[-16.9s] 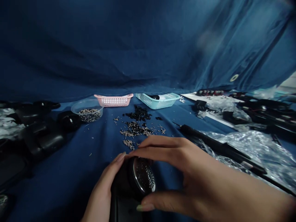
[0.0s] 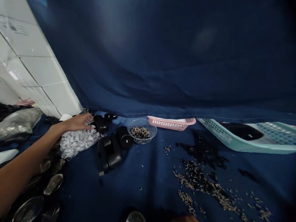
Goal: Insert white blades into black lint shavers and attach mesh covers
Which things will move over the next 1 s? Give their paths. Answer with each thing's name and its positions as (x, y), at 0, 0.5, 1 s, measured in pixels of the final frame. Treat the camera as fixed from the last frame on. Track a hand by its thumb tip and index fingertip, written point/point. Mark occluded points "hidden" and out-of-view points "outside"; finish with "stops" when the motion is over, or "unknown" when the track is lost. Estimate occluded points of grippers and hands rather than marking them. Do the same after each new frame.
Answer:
left hand: (95, 125)/(94, 121) (97, 125)/(92, 127) (163, 193)/(155, 180)

